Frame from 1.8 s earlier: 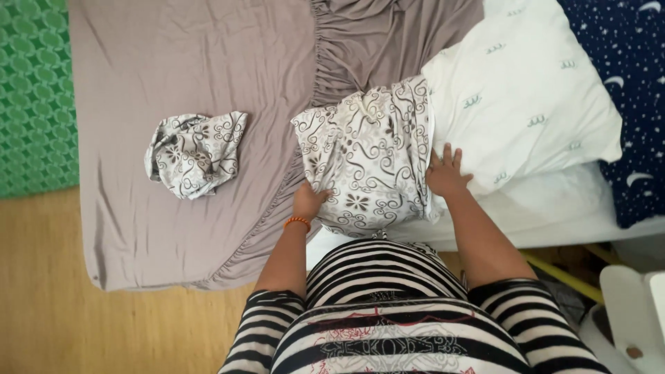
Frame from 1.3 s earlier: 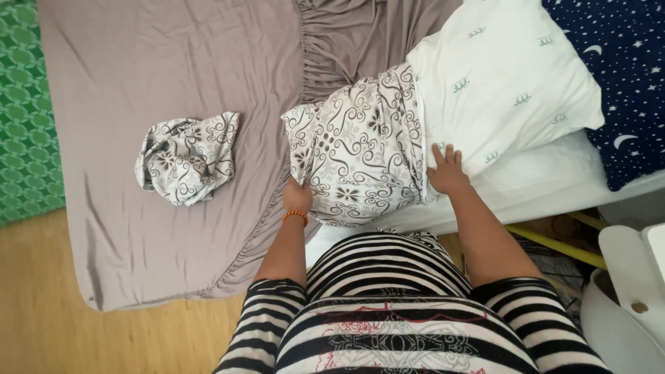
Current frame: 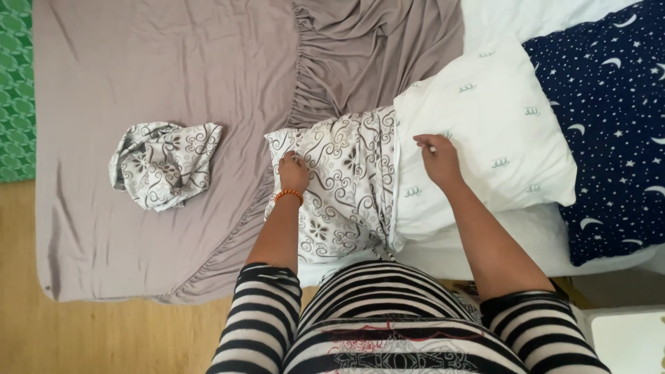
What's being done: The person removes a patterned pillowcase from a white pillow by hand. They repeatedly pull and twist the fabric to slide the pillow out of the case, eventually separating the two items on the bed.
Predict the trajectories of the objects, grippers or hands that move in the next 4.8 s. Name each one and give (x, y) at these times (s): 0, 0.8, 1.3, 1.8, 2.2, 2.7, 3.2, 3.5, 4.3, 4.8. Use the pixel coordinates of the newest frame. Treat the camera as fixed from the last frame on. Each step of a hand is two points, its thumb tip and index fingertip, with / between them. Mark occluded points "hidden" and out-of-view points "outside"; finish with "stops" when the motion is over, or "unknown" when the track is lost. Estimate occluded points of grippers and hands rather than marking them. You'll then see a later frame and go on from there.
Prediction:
swirl-patterned pillowcase: (337, 185) (344, 184) (347, 182) (359, 180) (361, 180) (358, 181) (367, 178) (371, 175) (348, 155) (359, 150)
white pillow: (473, 145) (488, 137) (482, 135) (488, 125) (490, 126) (489, 125) (490, 121) (493, 121) (480, 103) (484, 99)
left hand: (300, 158)/(293, 152) (301, 157)/(303, 160) (310, 162)/(308, 178) (324, 166)/(316, 174) (320, 169)/(315, 175) (302, 167)/(303, 175) (326, 153)/(287, 149) (323, 142)/(317, 141) (300, 143)/(282, 136) (298, 150)/(294, 150)
right hand: (424, 147)/(416, 139) (410, 158)/(410, 151) (409, 162)/(413, 163) (422, 167)/(427, 167) (425, 165)/(430, 164) (426, 164)/(432, 167) (428, 169)/(432, 171) (432, 153)/(433, 151) (413, 168)/(421, 171) (430, 136)/(424, 94)

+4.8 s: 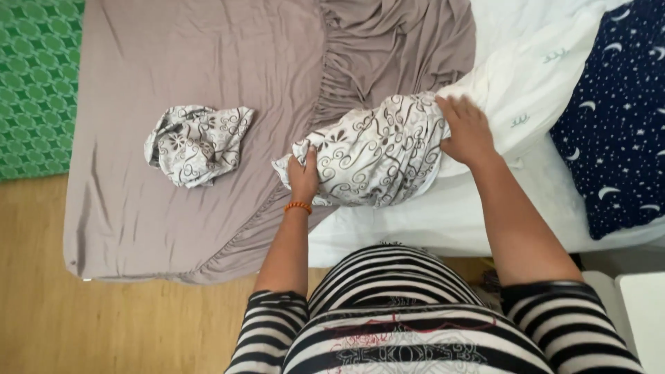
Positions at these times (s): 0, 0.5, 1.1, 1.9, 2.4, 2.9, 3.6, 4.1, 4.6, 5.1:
swirl-patterned pillowcase: (374, 153) (375, 160) (383, 157) (379, 161) (365, 164) (364, 165) (372, 170) (371, 174) stops
white pillow: (504, 104) (517, 137) (520, 138) (520, 141) (519, 145) (518, 150) (523, 150) (527, 139) stops
left hand: (313, 151)/(309, 151) (302, 152)/(308, 161) (331, 129)/(316, 103) (340, 138)/(340, 137) (253, 158)/(261, 154) (256, 141)/(241, 134) (375, 153)/(371, 149) (389, 157)/(388, 140) (424, 154)/(418, 149) (421, 150)/(428, 138)
right hand: (447, 141)/(443, 98) (443, 170)/(448, 151) (441, 168)/(452, 149) (436, 172)/(451, 153) (438, 175)/(454, 152) (436, 181)/(454, 159) (441, 176)/(459, 155) (441, 172)/(456, 147) stops

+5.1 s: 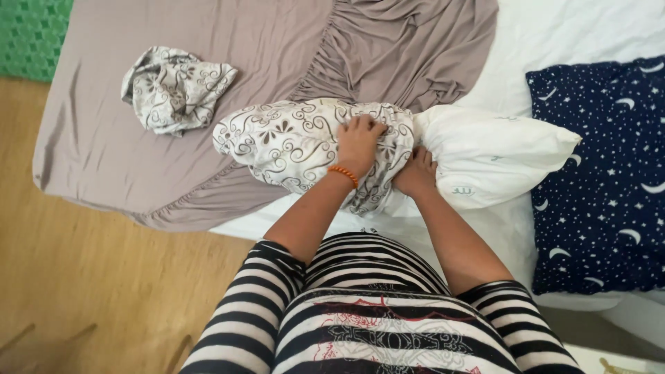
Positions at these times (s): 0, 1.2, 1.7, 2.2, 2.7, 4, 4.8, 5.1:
swirl-patterned pillowcase: (317, 148) (280, 149) (279, 143) (283, 140) (275, 135) (283, 115) stops
white pillow: (476, 154) (443, 159) (442, 163) (448, 156) (453, 165) (418, 132) (425, 133) (431, 138)
left hand: (373, 139)/(383, 129) (292, 123)/(307, 118) (349, 136)/(323, 112) (337, 139)/(336, 118) (319, 108)/(312, 102) (325, 161)/(308, 147) (336, 153)/(318, 143) (348, 152)/(329, 143)
right hand: (390, 172)/(410, 148) (397, 170)/(402, 139) (392, 177)/(404, 143) (389, 170)/(387, 124) (384, 146)/(395, 123) (389, 159)/(384, 128) (375, 190)/(378, 147) (362, 183)/(365, 143)

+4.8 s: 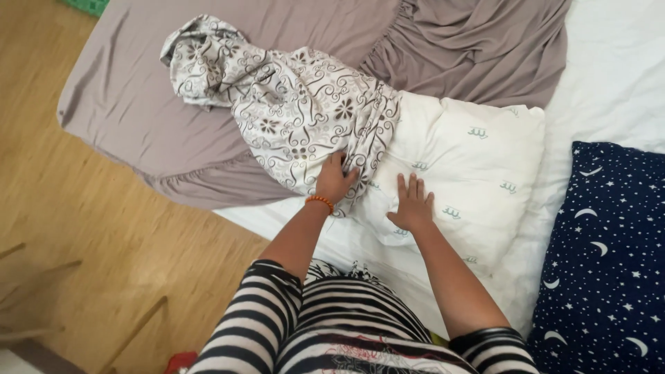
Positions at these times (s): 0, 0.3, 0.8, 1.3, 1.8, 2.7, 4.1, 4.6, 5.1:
swirl-patterned pillowcase: (317, 123) (318, 125) (302, 123) (299, 126) (307, 122) (326, 134) (334, 150) (320, 133) (322, 120)
white pillow: (452, 175) (457, 183) (437, 191) (431, 187) (435, 190) (480, 205) (483, 206) (453, 185) (455, 169)
left hand: (358, 172)/(343, 157) (369, 173)/(353, 160) (305, 152)/(291, 143) (316, 173)/(305, 159) (318, 189)/(307, 171) (378, 153)/(359, 147) (263, 92)/(269, 97) (350, 163)/(349, 133) (346, 166)/(332, 153)
right hand: (386, 217)/(401, 176) (376, 208)/(389, 169) (387, 199)/(388, 185) (399, 149)/(404, 135) (366, 172)/(401, 136) (381, 209)/(398, 184) (398, 206)/(414, 188) (403, 187)/(424, 157) (373, 210)/(389, 170)

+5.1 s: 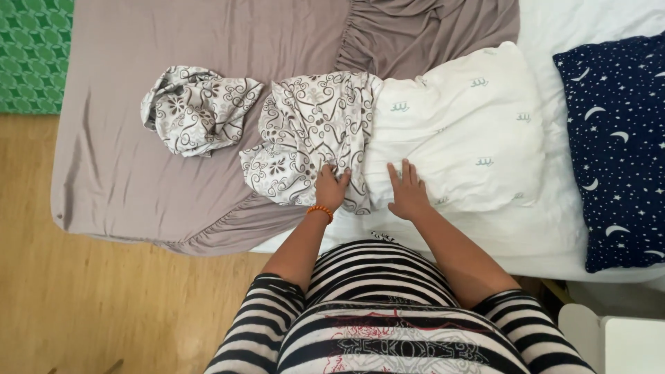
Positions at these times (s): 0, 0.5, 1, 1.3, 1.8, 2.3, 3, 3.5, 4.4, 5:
swirl-patterned pillowcase: (312, 140) (320, 142) (339, 161) (336, 172) (349, 162) (345, 157) (346, 153) (348, 159) (346, 157) (337, 142)
white pillow: (449, 137) (458, 136) (474, 134) (506, 152) (504, 159) (502, 158) (499, 157) (502, 161) (496, 164) (493, 161)
left hand: (349, 172)/(332, 166) (351, 175)/(346, 173) (361, 125)/(367, 127) (351, 105)/(338, 93) (384, 158)/(376, 138) (377, 137)/(377, 129) (392, 156)/(385, 144) (381, 150)/(377, 155) (333, 146)/(335, 150) (360, 148)/(349, 103)
right hand: (390, 203)/(390, 162) (403, 219)/(401, 167) (441, 166)/(437, 143) (450, 143)/(438, 120) (438, 139)/(429, 115) (414, 171)/(415, 135) (412, 156)/(417, 128) (412, 155)/(415, 127) (408, 156)/(416, 122) (412, 158)/(424, 132)

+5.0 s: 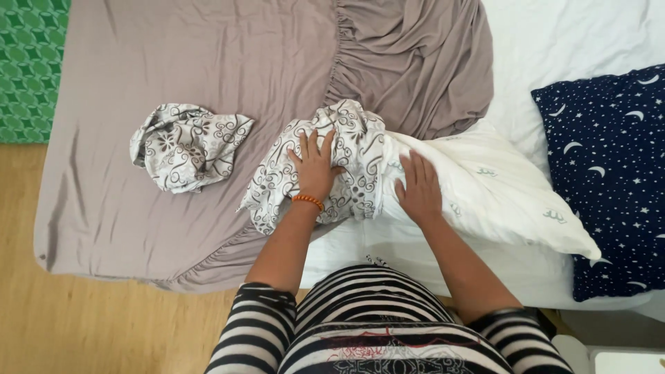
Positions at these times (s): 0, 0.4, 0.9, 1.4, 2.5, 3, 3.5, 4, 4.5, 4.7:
swirl-patterned pillowcase: (320, 166) (320, 158) (313, 137) (313, 135) (318, 133) (327, 175) (328, 167) stops
white pillow: (473, 185) (478, 172) (476, 126) (471, 115) (473, 100) (479, 142) (472, 175) (470, 182) (467, 175) (468, 177)
left hand: (344, 172)/(331, 129) (341, 155)/(321, 116) (321, 198)/(287, 179) (327, 169)/(285, 159) (325, 194)/(295, 168) (309, 211)/(302, 202) (333, 188)/(330, 182) (344, 192)/(336, 186) (346, 202)/(325, 186) (336, 206)/(320, 194)
right hand: (395, 182)/(405, 156) (411, 194)/(394, 170) (421, 172)/(394, 149) (406, 184)/(390, 134) (412, 167)/(405, 162) (429, 189)/(423, 186) (412, 199)/(403, 171) (394, 224)/(393, 183) (399, 212)/(397, 184) (397, 205)/(398, 185)

